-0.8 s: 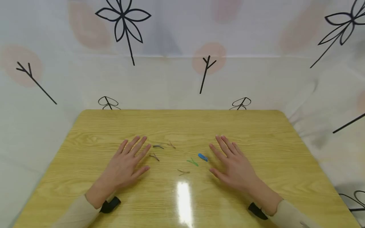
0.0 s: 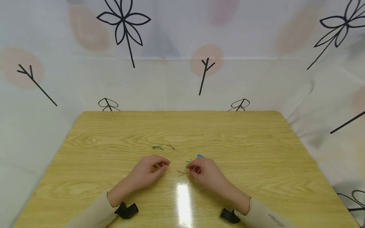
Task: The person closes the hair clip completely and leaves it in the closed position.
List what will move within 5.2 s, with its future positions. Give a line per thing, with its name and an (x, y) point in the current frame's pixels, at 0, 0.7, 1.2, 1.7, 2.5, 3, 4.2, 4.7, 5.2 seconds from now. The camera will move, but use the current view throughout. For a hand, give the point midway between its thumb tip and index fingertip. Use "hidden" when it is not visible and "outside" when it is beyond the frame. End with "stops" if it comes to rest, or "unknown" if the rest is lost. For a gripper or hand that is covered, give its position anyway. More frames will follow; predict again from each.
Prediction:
beige snap hair clip: (182, 172) (181, 172) (178, 170) (178, 169) (177, 170) (175, 167) (175, 173) stops
left hand: (174, 166) (180, 172) (180, 173) (179, 172) (178, 173) (177, 169) (177, 174) (176, 172) (176, 170)
right hand: (193, 171) (188, 174) (185, 172) (185, 172) (185, 172) (183, 169) (183, 173) (183, 172) (187, 170)

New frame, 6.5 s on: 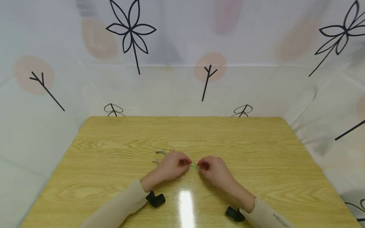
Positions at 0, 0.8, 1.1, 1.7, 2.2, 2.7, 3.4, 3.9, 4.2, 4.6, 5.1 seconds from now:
green snap hair clip: (194, 167) (193, 166) (192, 165) (190, 166) (190, 167) (189, 167) (188, 172) stops
left hand: (195, 166) (196, 166) (195, 167) (193, 167) (193, 168) (192, 169) (191, 174) (189, 175) (191, 173) (198, 166) (206, 161)
right hand: (204, 170) (201, 167) (200, 166) (197, 166) (197, 167) (196, 169) (195, 174) (195, 176) (197, 172) (206, 164) (212, 165)

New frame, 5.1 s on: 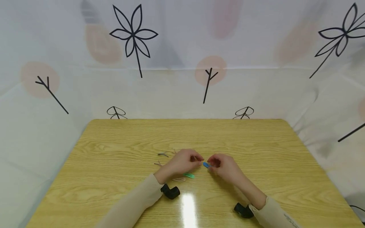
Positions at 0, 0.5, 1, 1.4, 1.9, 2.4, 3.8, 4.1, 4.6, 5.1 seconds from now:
left hand: (208, 163) (208, 165) (208, 164) (208, 164) (207, 164) (206, 165) (205, 166) (204, 165) (198, 159) (172, 155)
right hand: (214, 167) (213, 167) (210, 163) (210, 164) (210, 166) (210, 167) (209, 169) (209, 168) (206, 164) (191, 164)

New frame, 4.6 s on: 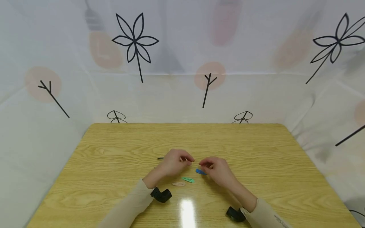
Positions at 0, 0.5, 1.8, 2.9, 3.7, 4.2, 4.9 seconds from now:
purple snap hair clip: (158, 168) (158, 168) (160, 166) (160, 166) (162, 172) stops
left hand: (198, 163) (172, 159) (162, 164) (161, 167) (163, 173) (162, 168) (163, 161)
right hand: (205, 168) (191, 168) (169, 168) (169, 166) (169, 173) (172, 167) (172, 163)

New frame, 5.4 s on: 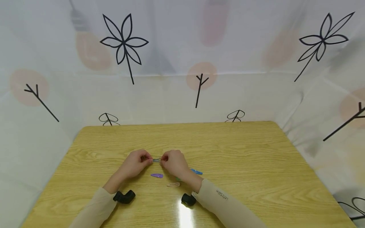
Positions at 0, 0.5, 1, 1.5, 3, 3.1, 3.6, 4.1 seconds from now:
dark blue snap hair clip: (156, 160) (156, 158) (156, 158) (157, 158) (158, 163) (157, 164) (157, 169) (158, 170)
left hand: (157, 161) (156, 161) (158, 160) (158, 160) (159, 163) (159, 164) (159, 169) (159, 168)
right hand: (165, 163) (164, 157) (165, 159) (166, 160) (166, 164) (165, 166) (165, 171) (166, 172)

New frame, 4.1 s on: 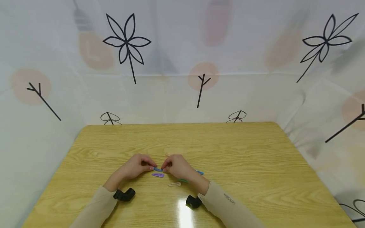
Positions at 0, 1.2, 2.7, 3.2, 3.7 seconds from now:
left hand: (160, 168) (169, 157) (174, 156) stops
right hand: (167, 171) (179, 155) stops

